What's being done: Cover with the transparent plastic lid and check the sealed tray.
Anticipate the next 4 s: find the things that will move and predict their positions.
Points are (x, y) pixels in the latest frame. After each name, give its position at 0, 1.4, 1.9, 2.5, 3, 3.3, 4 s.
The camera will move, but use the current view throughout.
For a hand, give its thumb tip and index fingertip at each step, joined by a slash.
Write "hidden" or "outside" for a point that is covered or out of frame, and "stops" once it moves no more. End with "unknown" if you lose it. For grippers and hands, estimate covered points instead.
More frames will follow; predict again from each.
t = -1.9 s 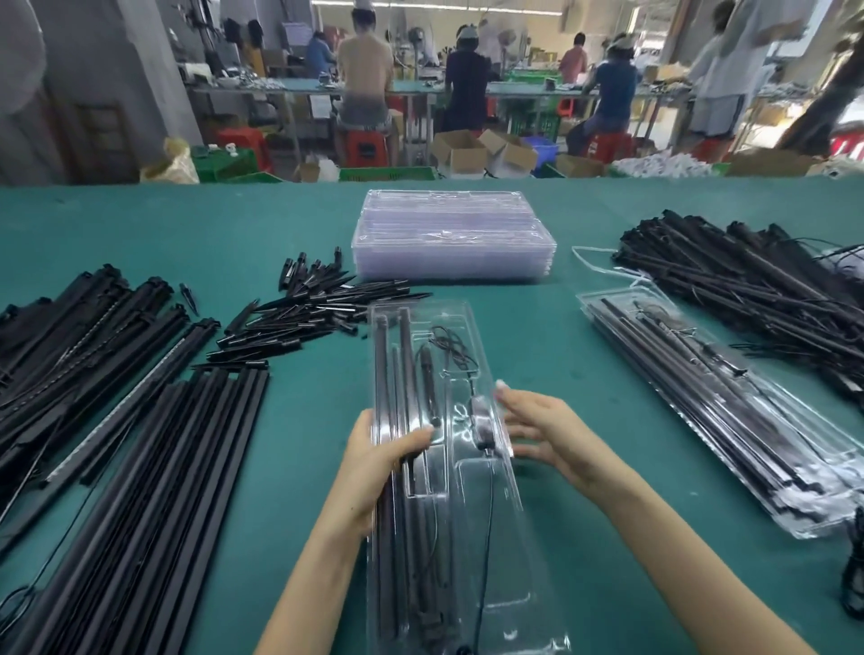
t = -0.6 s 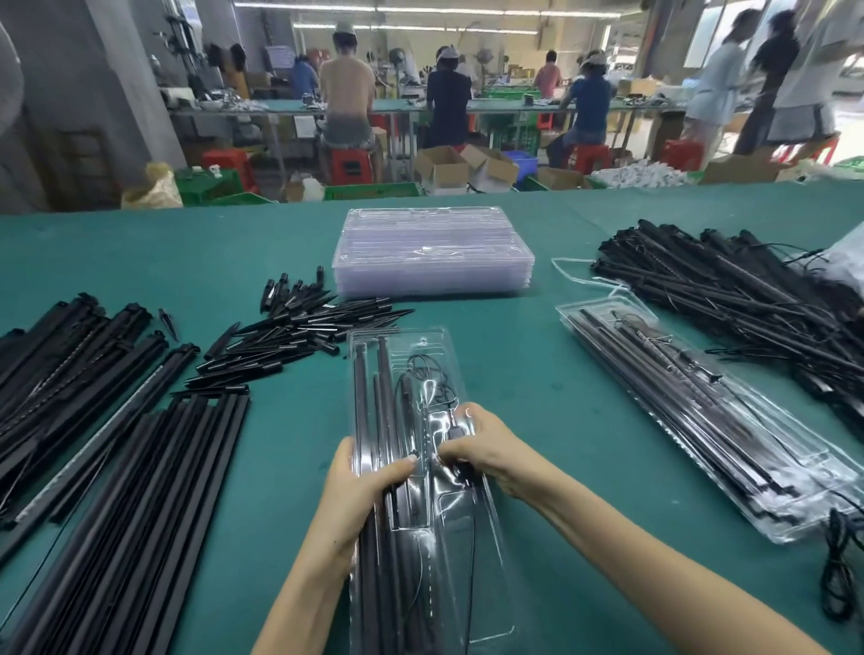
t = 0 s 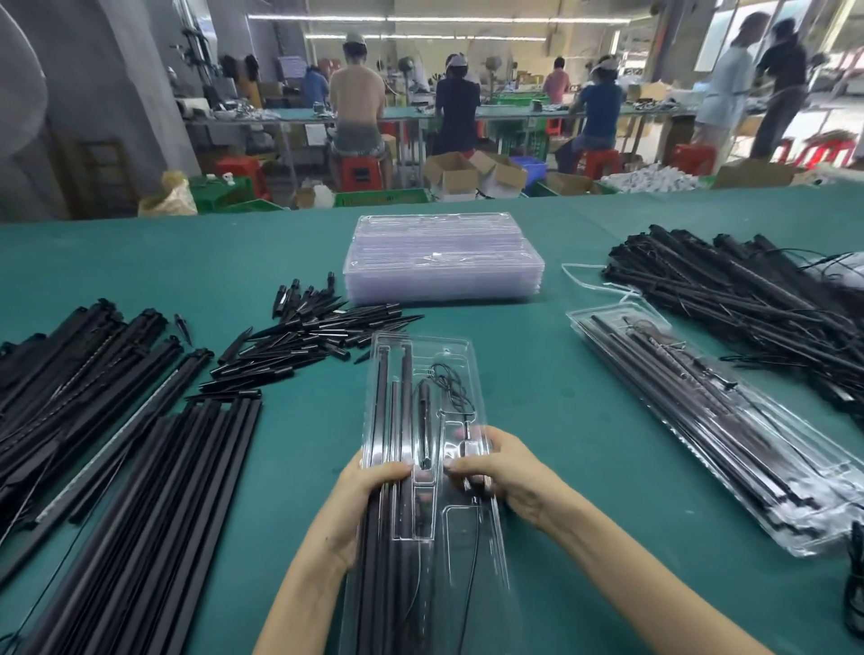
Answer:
clear plastic tray packed with black rods and cable: (429, 500) (439, 502) (439, 504) (439, 503) (452, 507) (450, 500) (455, 508)
left hand: (417, 474)/(418, 466) (430, 494)/(423, 471) (432, 495)/(420, 469) (434, 492)/(423, 476) (432, 484)/(430, 473) (412, 435)/(426, 445) (427, 449)/(430, 452)
right hand: (440, 469)/(446, 439) (469, 363)/(469, 363) (472, 367)/(473, 366) (472, 371)/(475, 369) (468, 372)/(456, 393) (472, 425)/(462, 447) (499, 407)/(492, 428)

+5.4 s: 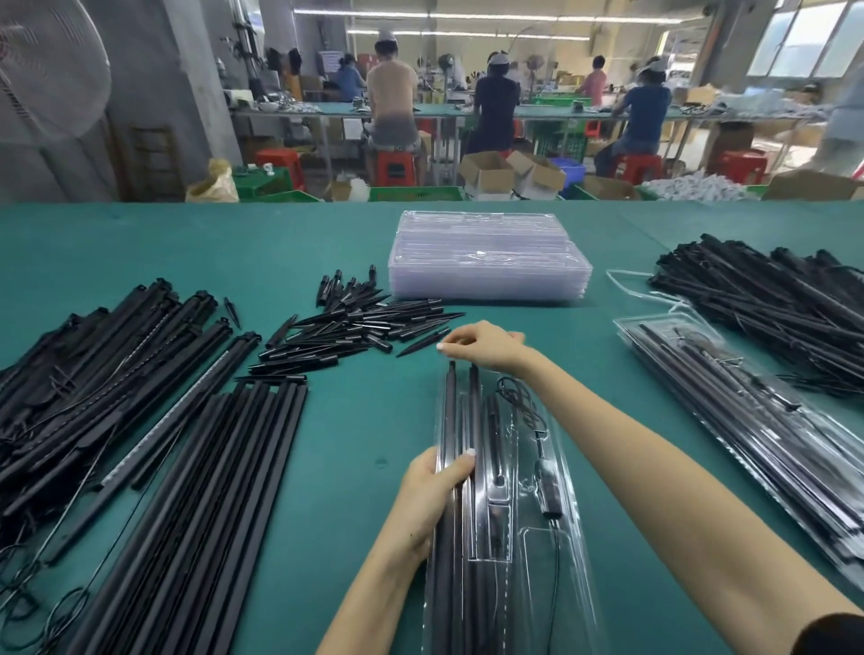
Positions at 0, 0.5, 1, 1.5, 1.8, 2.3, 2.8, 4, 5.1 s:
clear plastic tray packed with black rods and cable: (502, 500) (501, 485) (680, 457) (719, 420) (713, 419) (716, 419) (727, 426) (688, 359) (688, 359)
left hand: (472, 453)/(481, 459) (480, 449)/(481, 459) (752, 510)/(742, 470) outside/(742, 414) (846, 447)/(728, 418) (818, 444)/(706, 399) (841, 460)/(724, 410) (475, 337)/(467, 310) (479, 323)/(471, 292)
right hand: (435, 347)/(440, 353) (556, 492)/(543, 523) (789, 459)/(760, 476) outside (854, 419)/(860, 442) (838, 413)/(834, 443) (841, 410)/(834, 402) (542, 315)/(543, 294) (460, 261)/(460, 264)

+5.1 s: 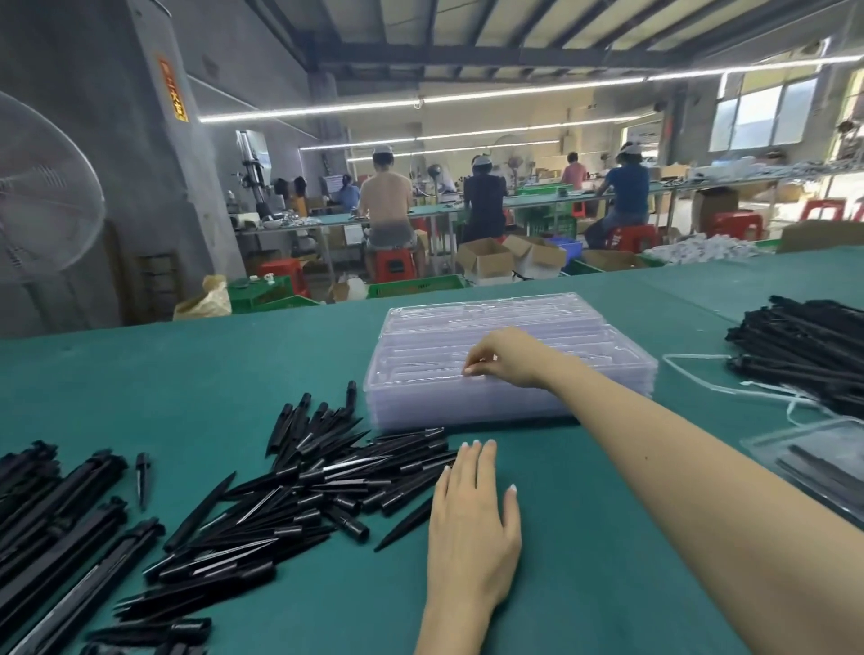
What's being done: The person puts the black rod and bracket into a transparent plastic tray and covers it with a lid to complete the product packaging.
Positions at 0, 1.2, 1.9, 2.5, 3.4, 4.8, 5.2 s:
empty clear plastic clamshell tray: (502, 340) (502, 338) (505, 337) (505, 339) (503, 331) (507, 284) (501, 321)
left hand: (506, 474)/(487, 421) (464, 422)/(463, 359) (471, 432)/(475, 370) (467, 427)/(469, 374) (478, 426)/(476, 381) (494, 415)/(473, 354) (489, 342)/(492, 364)
right hand: (465, 370)/(465, 373) (472, 361)/(468, 368) (483, 355)/(489, 368) (471, 365)/(476, 364) (500, 313)/(495, 321) (486, 255)/(500, 253) (474, 341)/(470, 343)

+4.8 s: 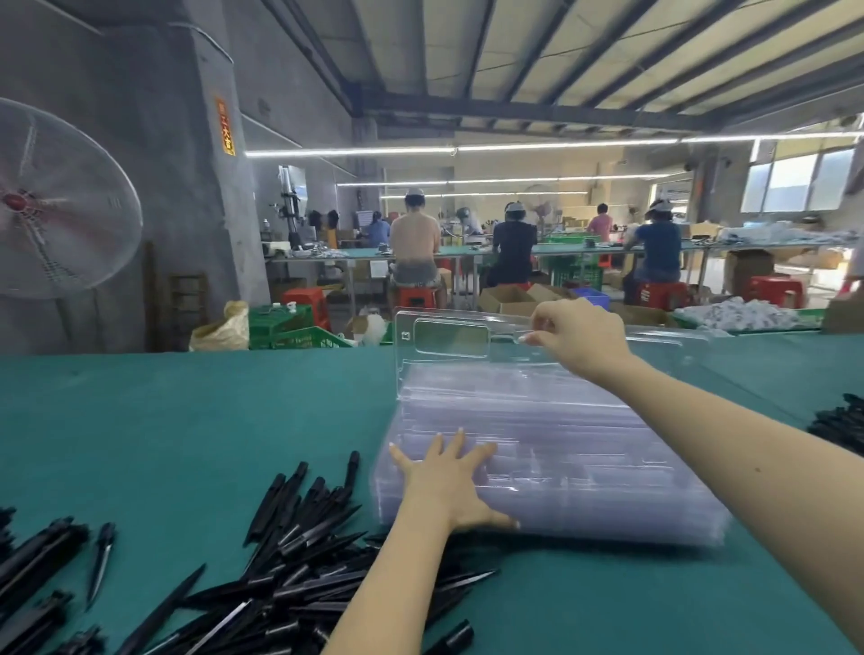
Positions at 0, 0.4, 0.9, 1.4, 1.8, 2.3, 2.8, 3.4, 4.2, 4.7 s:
empty clear plastic clamshell tray: (540, 362) (532, 411) (529, 420) (530, 417) (532, 418) (534, 418) (531, 415) (528, 416) (538, 427) (535, 415)
left hand: (516, 524)/(495, 439) (518, 444)/(518, 463) (483, 431)/(512, 475) (486, 436)/(515, 476) (490, 442)/(515, 477) (485, 441)/(515, 473) (488, 433)/(461, 483) (481, 439)/(433, 466) (476, 464)/(430, 483) (453, 399)/(461, 418)
right hand: (518, 330)/(534, 328) (499, 435)/(494, 435) (503, 447)/(504, 451) (503, 450)/(500, 446) (504, 446)/(506, 452) (505, 451)/(509, 456) (494, 449)/(507, 458) (497, 458)/(508, 466) (506, 473)/(505, 471) (506, 408)/(515, 414)

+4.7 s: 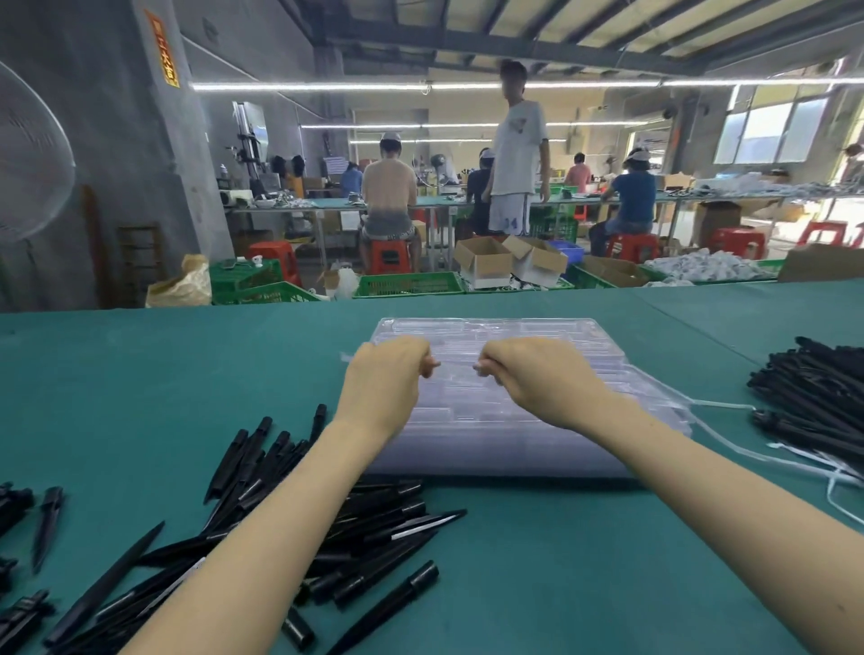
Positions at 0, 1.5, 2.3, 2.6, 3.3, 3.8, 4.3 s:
empty clear plastic clamshell tray: (502, 362) (513, 330) outside (526, 378) hidden hidden hidden
left hand: (418, 348)/(427, 367) (453, 381)/(445, 359) (480, 370)/(462, 347) (547, 403)/(554, 412) unknown
right hand: (474, 356)/(482, 362) (445, 334)/(459, 309) outside (517, 447)/(468, 394) unknown

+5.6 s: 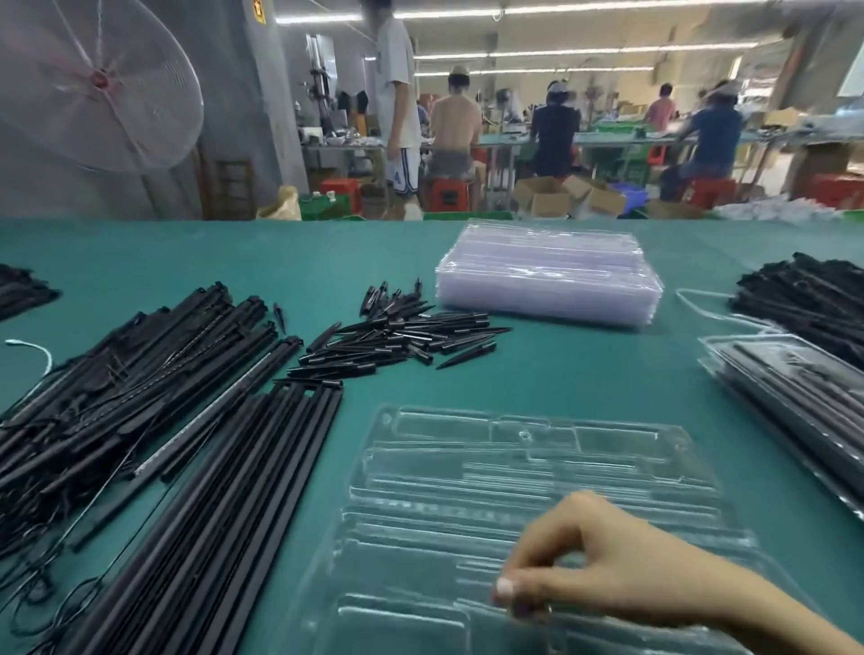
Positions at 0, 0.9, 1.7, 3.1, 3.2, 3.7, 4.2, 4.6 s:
empty clear plastic clamshell tray: (540, 533) (530, 506) (529, 503) (522, 480) (525, 482) (513, 481) (513, 531) (517, 528)
right hand: (487, 583)/(489, 591) (518, 409)/(519, 408) (514, 414)/(513, 390) (514, 395)/(506, 368) (512, 398)/(505, 375) (521, 407)/(513, 388) (494, 487)/(505, 485) (524, 438)/(514, 418)

